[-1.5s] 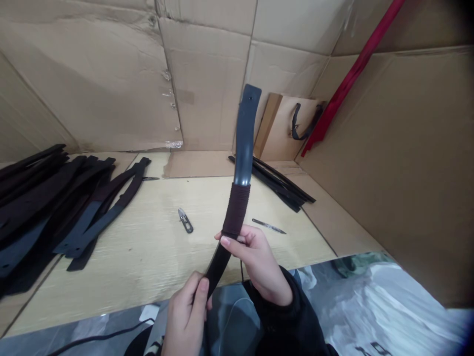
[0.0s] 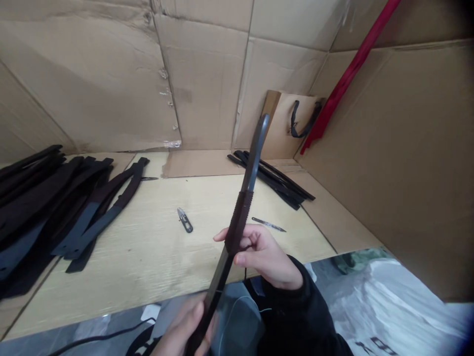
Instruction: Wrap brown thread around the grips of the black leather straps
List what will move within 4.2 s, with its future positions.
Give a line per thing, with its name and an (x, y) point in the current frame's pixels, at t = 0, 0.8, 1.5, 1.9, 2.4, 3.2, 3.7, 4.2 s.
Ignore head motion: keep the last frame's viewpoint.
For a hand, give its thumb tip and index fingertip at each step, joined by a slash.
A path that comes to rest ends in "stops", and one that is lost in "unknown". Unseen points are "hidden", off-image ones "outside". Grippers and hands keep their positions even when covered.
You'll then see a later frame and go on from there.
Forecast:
curved black strap with brown wrapped grip: (238, 223) (250, 215) (242, 210) (251, 210) (247, 211) (255, 215) (255, 213) (243, 209)
left hand: (209, 297)/(213, 335) (208, 281)/(215, 288) (218, 287)/(216, 313) (219, 283)/(223, 304) (215, 284)/(232, 319) (230, 281)/(231, 297) (227, 292)/(231, 303) (217, 284)/(218, 309)
right hand: (227, 263)/(214, 242) (229, 239)/(220, 224) (233, 235)/(219, 225) (234, 232)/(227, 225) (235, 236)/(230, 231) (233, 231)/(233, 231) (233, 240)/(238, 237) (241, 234)/(222, 226)

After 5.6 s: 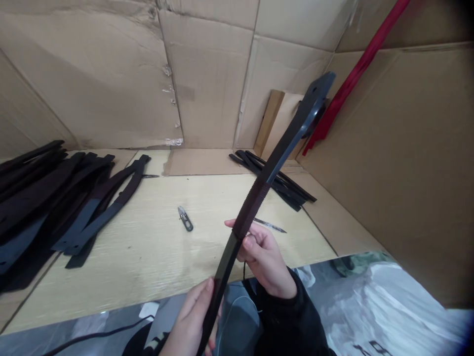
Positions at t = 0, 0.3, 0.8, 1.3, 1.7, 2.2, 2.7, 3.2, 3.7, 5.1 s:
curved black strap with brown wrapped grip: (250, 208) (256, 209) (255, 214) (255, 215) (239, 213) (252, 216) (242, 214) (252, 217) (250, 221) (264, 219)
brown thread: (244, 270) (249, 269) (240, 271) (241, 270) (243, 269) (242, 270) (240, 272) (241, 271) (236, 282) (245, 275)
left hand: (216, 277)/(216, 312) (228, 290)/(225, 304) (224, 301)/(224, 318) (230, 282)/(230, 302) (215, 273)/(216, 302) (217, 267)/(220, 293) (223, 270)/(224, 291) (226, 272)/(230, 291) (210, 279)/(225, 312) (228, 284)/(226, 290)
right hand: (241, 238)/(225, 225) (236, 238)/(235, 232) (238, 247)/(232, 247) (241, 246)/(230, 241) (229, 241)/(222, 237) (225, 240)/(226, 235) (221, 242)/(226, 241) (225, 236)/(231, 241) (233, 274)/(219, 265) (227, 251)/(234, 253)

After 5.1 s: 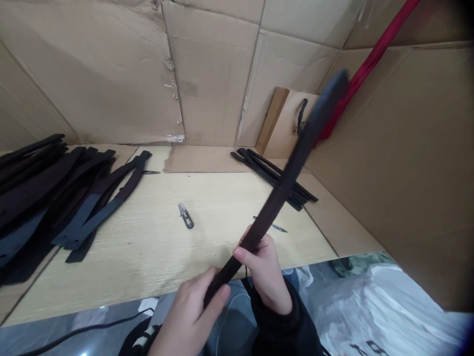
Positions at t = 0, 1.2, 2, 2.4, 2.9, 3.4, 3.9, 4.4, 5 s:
curved black strap with brown wrapped grip: (267, 218) (242, 206) (252, 222) (244, 211) (244, 203) (248, 209) (272, 219) (349, 284) (254, 222)
brown thread: (247, 274) (240, 273) (240, 269) (242, 251) (242, 244) (247, 268) (247, 272) (253, 279) (248, 275)
left hand: (228, 282)/(227, 288) (221, 279)/(225, 292) (198, 294)/(205, 346) (218, 272)/(219, 278) (215, 267)/(213, 287) (214, 273)/(215, 286) (214, 287)/(213, 282) (222, 310)/(218, 294) (220, 288)/(230, 303)
right hand: (228, 249)/(236, 252) (223, 254)/(217, 239) (218, 296)/(211, 274) (219, 245)/(226, 254) (224, 237)/(221, 239) (233, 231)/(229, 237) (246, 254)/(241, 246) (282, 323)/(250, 293) (251, 260)/(227, 244)

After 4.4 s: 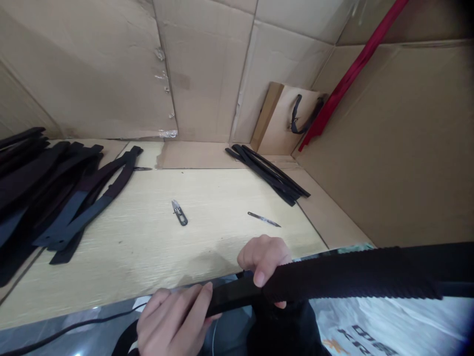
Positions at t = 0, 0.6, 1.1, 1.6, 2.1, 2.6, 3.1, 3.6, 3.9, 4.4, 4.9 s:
curved black strap with brown wrapped grip: (341, 275) (249, 217) (244, 207) (245, 212) (237, 209) (234, 211) (221, 211) (228, 212) (226, 212) (230, 211) (218, 212)
brown thread: (248, 274) (243, 270) (240, 262) (234, 268) (238, 266) (231, 265) (230, 244) (228, 244) (233, 249) (228, 252) (229, 249)
left hand: (216, 305)/(212, 290) (214, 283)/(225, 298) (210, 266)/(219, 289) (209, 267)/(218, 292) (214, 261)/(217, 286) (208, 262)/(217, 297) (207, 264)/(207, 275) (212, 272)/(213, 271) (203, 265)/(219, 288) stops
right hand: (276, 315)/(245, 288) (246, 255)/(221, 240) (225, 232)/(221, 229) (232, 245)/(217, 234) (222, 236)/(217, 232) (224, 244)/(215, 239) (220, 245)/(221, 233) (215, 244)/(213, 243) (216, 241)/(213, 250) (209, 254)/(202, 244) (212, 247)/(212, 253)

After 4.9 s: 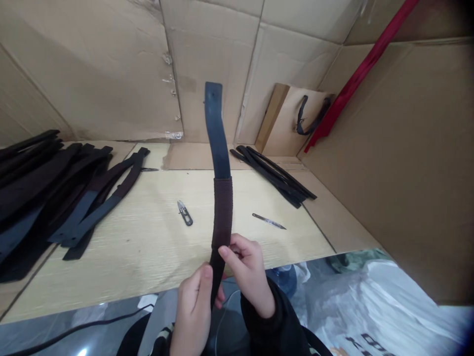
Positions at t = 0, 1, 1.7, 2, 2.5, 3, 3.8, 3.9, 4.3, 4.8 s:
curved black strap with brown wrapped grip: (223, 213) (227, 213) (237, 222) (243, 217) (245, 220) (257, 223) (269, 229) (268, 229) (249, 215) (252, 208)
brown thread: (234, 250) (237, 248) (235, 260) (235, 267) (239, 271) (248, 261) (253, 280) (249, 277) (247, 251) (243, 266)
left hand: (211, 264)/(220, 288) (212, 267)/(215, 288) (212, 275)/(227, 313) (224, 274)/(224, 287) (225, 279)/(228, 290) (225, 290)/(231, 302) (222, 300)/(225, 336) (217, 295)/(229, 333) (213, 264)/(215, 297) (219, 263)/(222, 290)
right hand: (217, 248)/(217, 254) (220, 244)/(224, 233) (225, 273)/(217, 265) (219, 242)/(220, 245) (227, 260)/(217, 250) (236, 275)/(225, 255) (252, 290)/(223, 267) (248, 285)/(227, 270) (228, 249)/(219, 238) (231, 229)/(228, 232)

